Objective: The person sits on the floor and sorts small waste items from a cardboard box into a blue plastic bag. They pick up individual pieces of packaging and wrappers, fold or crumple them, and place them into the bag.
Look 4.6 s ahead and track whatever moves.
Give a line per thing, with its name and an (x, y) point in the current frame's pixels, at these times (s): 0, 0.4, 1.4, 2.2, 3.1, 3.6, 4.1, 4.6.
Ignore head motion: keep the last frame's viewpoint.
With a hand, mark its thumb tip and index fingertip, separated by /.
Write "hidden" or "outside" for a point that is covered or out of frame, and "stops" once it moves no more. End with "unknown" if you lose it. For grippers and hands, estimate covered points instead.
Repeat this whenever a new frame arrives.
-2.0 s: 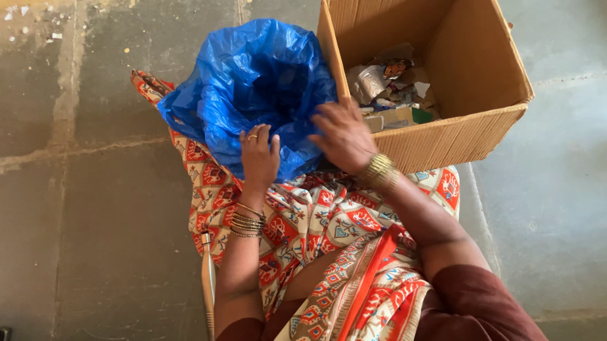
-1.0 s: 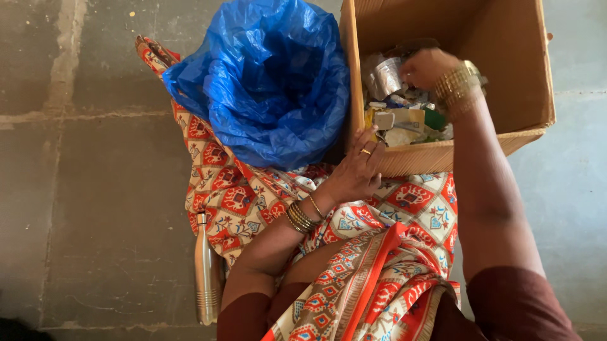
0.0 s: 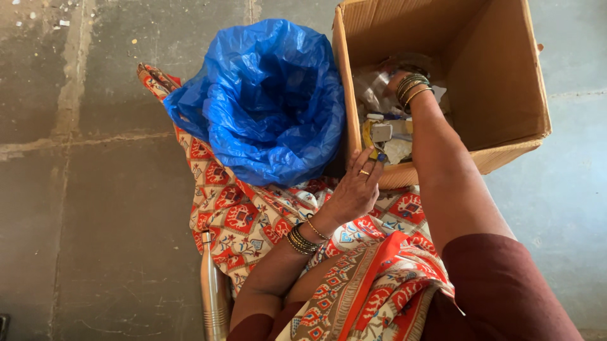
green and white plastic pouch: (376, 89) (386, 67) (390, 165) (365, 168) (364, 187) (379, 183) (342, 187) (367, 229)
left hand: (377, 182)/(382, 163) (379, 178)/(385, 156) (375, 181)/(335, 139) (352, 175)/(356, 160) (358, 193)/(369, 178) (380, 222)/(382, 205) (347, 181)/(355, 177) (353, 216)/(360, 176)
right hand: (379, 97)/(396, 80) (396, 69)/(411, 62) (430, 180)/(419, 157) (406, 180)/(421, 170) (371, 195)/(385, 158) (396, 174)/(400, 168) (347, 215)/(353, 196) (381, 208)/(381, 172)

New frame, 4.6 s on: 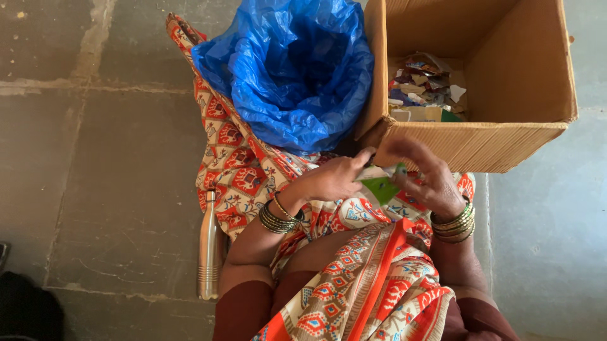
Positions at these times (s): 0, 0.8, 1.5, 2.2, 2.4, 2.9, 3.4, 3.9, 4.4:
green and white plastic pouch: (381, 182) (380, 148) (393, 157) (398, 155) (398, 143) (375, 136) (369, 141) (379, 162) (386, 141)
left hand: (361, 185)/(373, 148) (366, 149)/(362, 135) (376, 180)/(371, 112) (357, 148)/(348, 103) (357, 144)/(337, 113) (361, 141)/(367, 131) (363, 145)/(363, 143) (373, 161)/(376, 153) (349, 138)/(373, 162)
right hand: (391, 178)/(395, 143) (393, 156)/(396, 141) (414, 145)/(419, 140) (414, 141)/(416, 131) (419, 133)/(427, 124) (385, 152)/(391, 133) (381, 154)/(411, 127) (387, 164)/(389, 148) (397, 153)/(402, 144)

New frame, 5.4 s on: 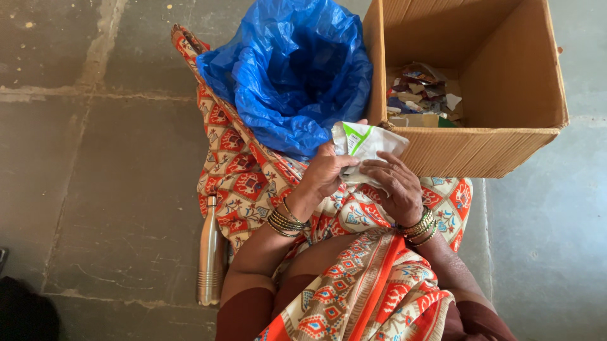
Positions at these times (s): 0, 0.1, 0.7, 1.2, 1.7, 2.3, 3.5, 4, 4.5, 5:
green and white plastic pouch: (366, 150) (370, 150) (380, 147) (374, 148) (385, 157) (384, 171) (380, 169) (383, 154) (365, 150) (377, 167)
left hand: (358, 161)/(364, 132) (360, 162)/(368, 134) (360, 149)/(372, 144) (372, 154)/(375, 155) (372, 159)/(371, 148) (364, 157)/(376, 158) (373, 161)/(378, 168) (363, 148)/(361, 142) (361, 153)/(366, 149) (376, 176)/(371, 170)
right hand: (364, 183)/(368, 172) (368, 176)/(373, 168) (390, 157)/(394, 154) (381, 163)/(394, 148) (388, 162)/(387, 146) (392, 171)/(392, 167) (393, 168)/(394, 159) (392, 159)/(398, 150) (365, 180)/(366, 162) (379, 162)/(387, 155)

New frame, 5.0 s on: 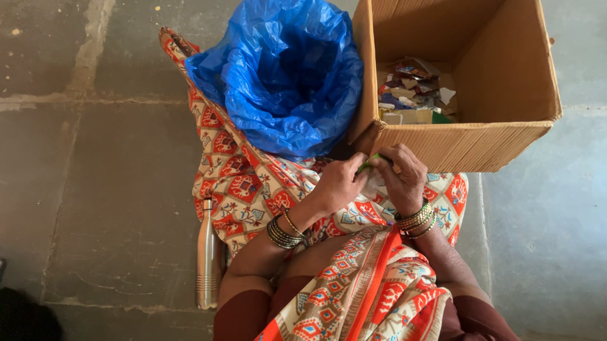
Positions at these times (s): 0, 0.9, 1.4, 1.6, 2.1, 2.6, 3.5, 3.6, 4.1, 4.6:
green and white plastic pouch: (372, 163) (371, 170) (333, 129) (306, 99) (299, 93) (297, 84) stops
left hand: (370, 172)/(366, 166) (365, 178)/(366, 169) (328, 131)/(332, 122) (303, 99)/(299, 94) (296, 94)/(275, 70) (373, 115)/(367, 95) (394, 150)/(390, 141) stops
right hand: (373, 158)/(381, 151) (384, 164)/(381, 161) (387, 157)/(378, 144) (371, 169)/(365, 164) (360, 184)/(354, 178) (359, 192)/(355, 186) (416, 90)/(417, 87) (417, 95)/(419, 91) (417, 101)/(420, 97) (414, 103)/(417, 98)

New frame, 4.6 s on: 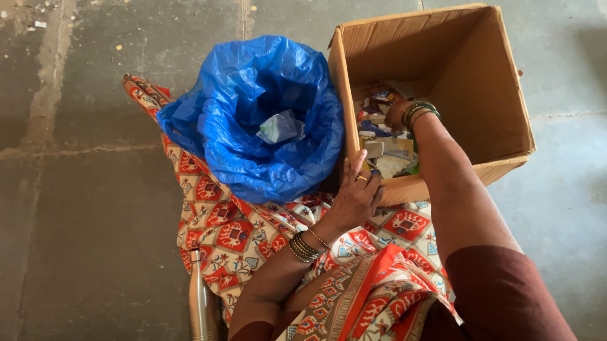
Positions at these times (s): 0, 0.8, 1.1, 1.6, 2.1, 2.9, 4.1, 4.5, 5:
piece of bubble wrap: hidden hidden hidden hidden (433, 125) (380, 177) (388, 204) (364, 179) (370, 193)
left hand: (384, 189)/(379, 180) (384, 197)/(379, 192) (383, 195)/(378, 191) (386, 188)/(382, 181) (384, 183)/(379, 168) (374, 179)/(367, 162) (366, 205)/(367, 192) (360, 184)/(359, 179) (362, 188)/(366, 182)
right hand: (394, 126)/(396, 121) (392, 117)/(387, 97) (381, 134)/(374, 123) (359, 140)/(356, 134) (434, 150)/(425, 146) (398, 186)/(408, 169) (394, 188)/(402, 159) (379, 181)/(381, 160) (374, 188)/(375, 183)

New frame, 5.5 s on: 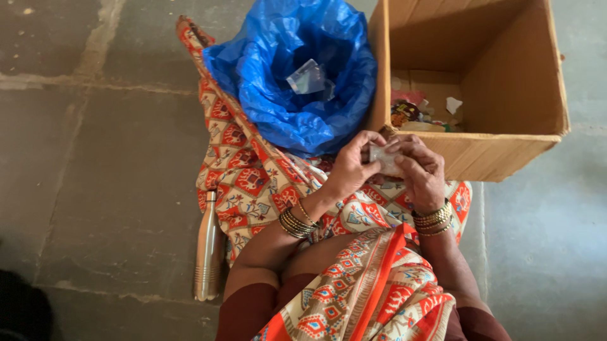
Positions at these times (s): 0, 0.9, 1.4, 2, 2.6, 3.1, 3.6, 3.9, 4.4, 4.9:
piece of bubble wrap: (384, 157) (319, 75) (322, 80) (327, 89) stops
yellow wrapper: (422, 127) (422, 127) (422, 127) (422, 127) (422, 127) (422, 127) (423, 119) (460, 93) (536, 112) (519, 101)
crumpled grey scrap: hidden hidden hidden hidden hidden hidden hidden hidden (478, 92) (448, 87)
left hand: (384, 162)/(384, 146) (311, 74)/(311, 68) (313, 101)/(310, 97) (403, 153)/(412, 134) (395, 174)/(406, 157) (397, 175)/(408, 156) (396, 170)/(408, 151) (405, 159)/(411, 140) (419, 138)/(422, 108) (428, 96)/(437, 78)
right hand: (401, 162)/(394, 152) (429, 155)/(429, 151) (459, 156)/(460, 152) (473, 151)/(476, 147) (411, 99)/(412, 96) (406, 144)/(414, 132) (411, 122)/(410, 109) (445, 103)/(445, 97) (518, 106)/(508, 102) (493, 107)/(485, 99)

